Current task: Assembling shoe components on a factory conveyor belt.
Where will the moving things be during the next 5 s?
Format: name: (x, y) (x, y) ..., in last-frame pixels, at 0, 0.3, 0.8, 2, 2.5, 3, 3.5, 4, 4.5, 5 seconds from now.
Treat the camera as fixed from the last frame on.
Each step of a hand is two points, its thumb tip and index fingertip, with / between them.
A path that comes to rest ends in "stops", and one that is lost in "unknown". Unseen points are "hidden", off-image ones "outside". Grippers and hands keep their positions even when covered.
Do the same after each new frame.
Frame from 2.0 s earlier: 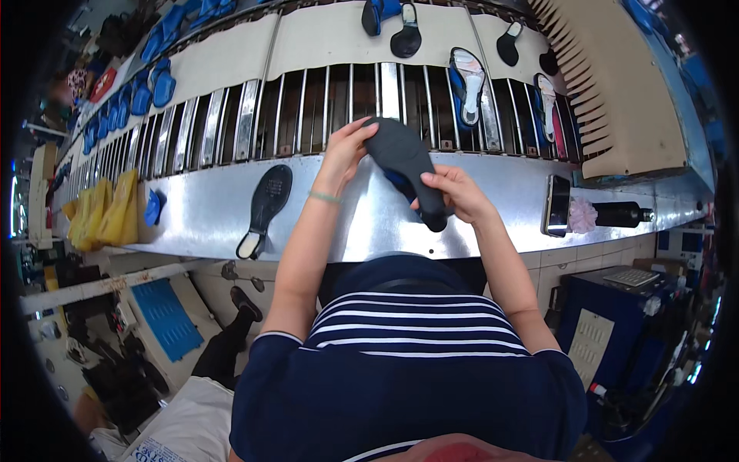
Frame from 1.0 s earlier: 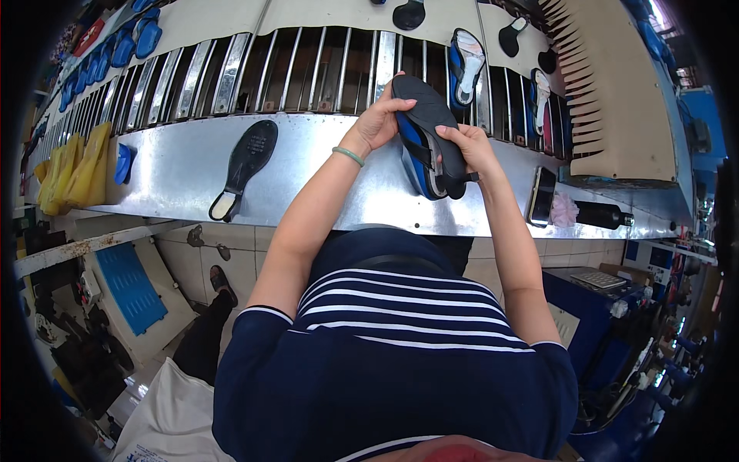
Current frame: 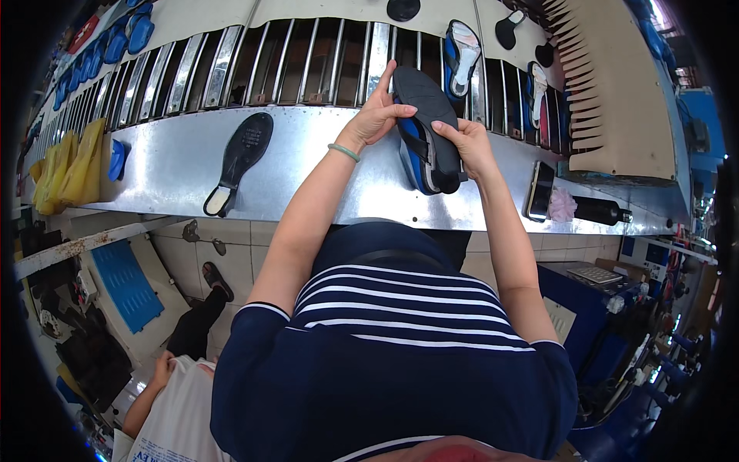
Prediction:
black heeled sandal on blue last: (425, 127) (425, 129) (423, 133) (366, 156) (366, 159) (368, 160) (384, 161) (400, 153) (398, 148) (383, 135)
left hand: (414, 113)/(397, 65) (414, 112)/(395, 65) (420, 118)/(398, 69) (334, 137)/(337, 111) (335, 140)/(337, 114) (339, 141)/(340, 113) (357, 138)/(355, 110) (378, 137)/(373, 108) (369, 115)/(369, 103) (340, 136)/(334, 122)
right hand: (434, 123)/(433, 127) (432, 124)/(431, 128) (431, 122)/(430, 128) (385, 155)/(389, 176) (385, 158)/(386, 180) (388, 157)/(391, 178) (402, 133)/(412, 173) (426, 132)/(428, 171) (435, 125)/(425, 161) (473, 144)/(437, 122)

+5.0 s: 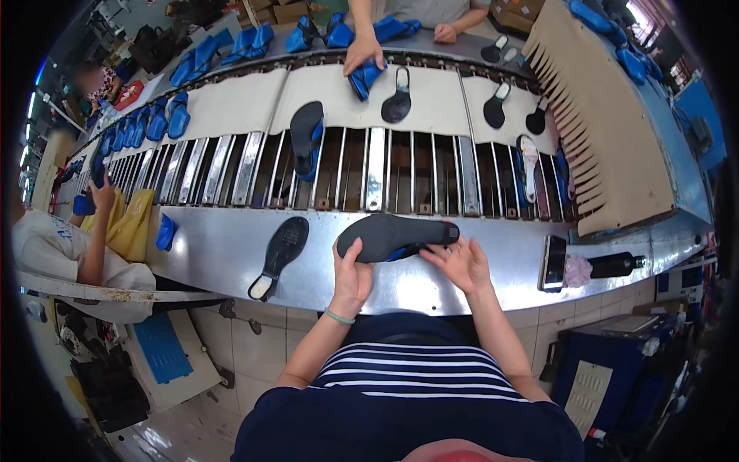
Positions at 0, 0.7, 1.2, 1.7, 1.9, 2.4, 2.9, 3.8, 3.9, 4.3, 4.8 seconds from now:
black heeled sandal on blue last: (395, 237) (409, 263) (420, 251) (420, 248) (417, 256) (416, 258) (409, 259) (416, 258) stops
left hand: (358, 239)/(354, 226) (413, 227)/(421, 222) (430, 216)/(442, 224) (411, 225)/(408, 196) (406, 229)/(403, 196) (410, 236)/(411, 196) (400, 216)/(410, 199) (398, 193)/(416, 207) (398, 194)/(416, 207) (398, 194)/(414, 205) (404, 195)/(420, 207)
right hand: (474, 236)/(442, 219) (440, 238)/(443, 226) (446, 225)/(450, 209) (428, 247)/(426, 227) (427, 252)/(424, 233) (428, 255)/(425, 235) (415, 254)/(416, 234) (424, 248)/(425, 228) (425, 250)/(425, 229) (427, 250)/(427, 230) (429, 254)/(430, 234)

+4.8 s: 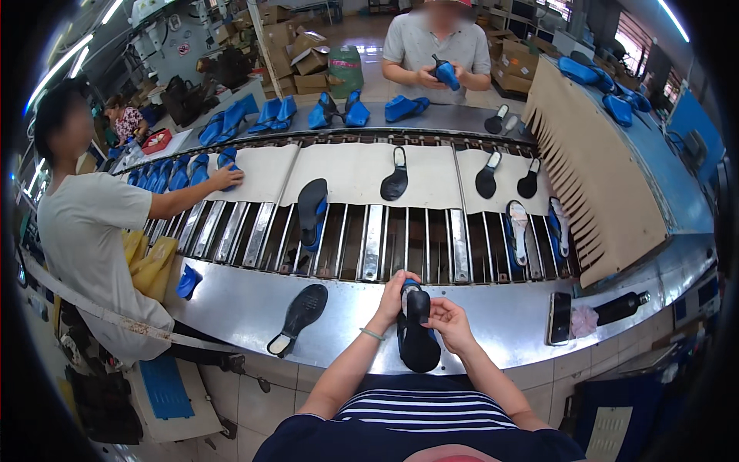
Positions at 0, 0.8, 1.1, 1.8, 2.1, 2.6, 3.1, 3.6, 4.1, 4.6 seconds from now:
left hand: (402, 271)/(417, 281) (390, 268)/(419, 279) (393, 270)/(420, 277) (409, 290)/(411, 285) (409, 287)/(411, 280) (375, 274)/(376, 277) (395, 268)/(408, 262) (392, 272)/(422, 276) (395, 274)/(407, 272) (390, 270)/(411, 260)

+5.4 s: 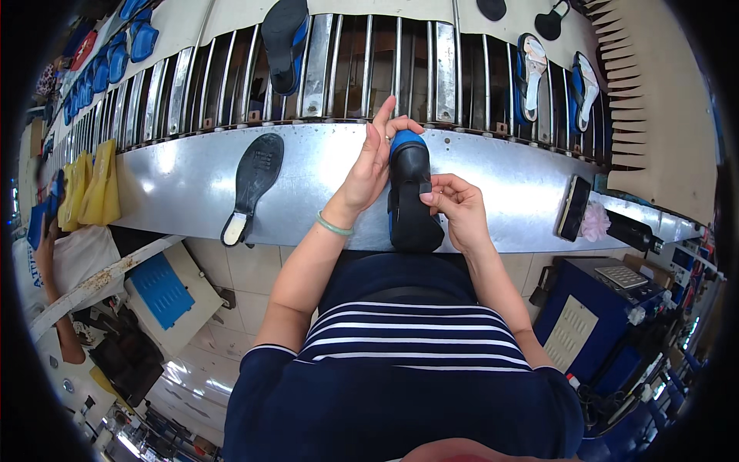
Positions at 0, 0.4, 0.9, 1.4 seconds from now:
left hand: (365, 123)/(397, 100) (368, 122)/(400, 100) (370, 117)/(406, 97) (408, 170)/(411, 94)
right hand: (424, 195)/(424, 182) (426, 194)/(426, 180) (433, 190)/(433, 181) (446, 178)/(449, 173)

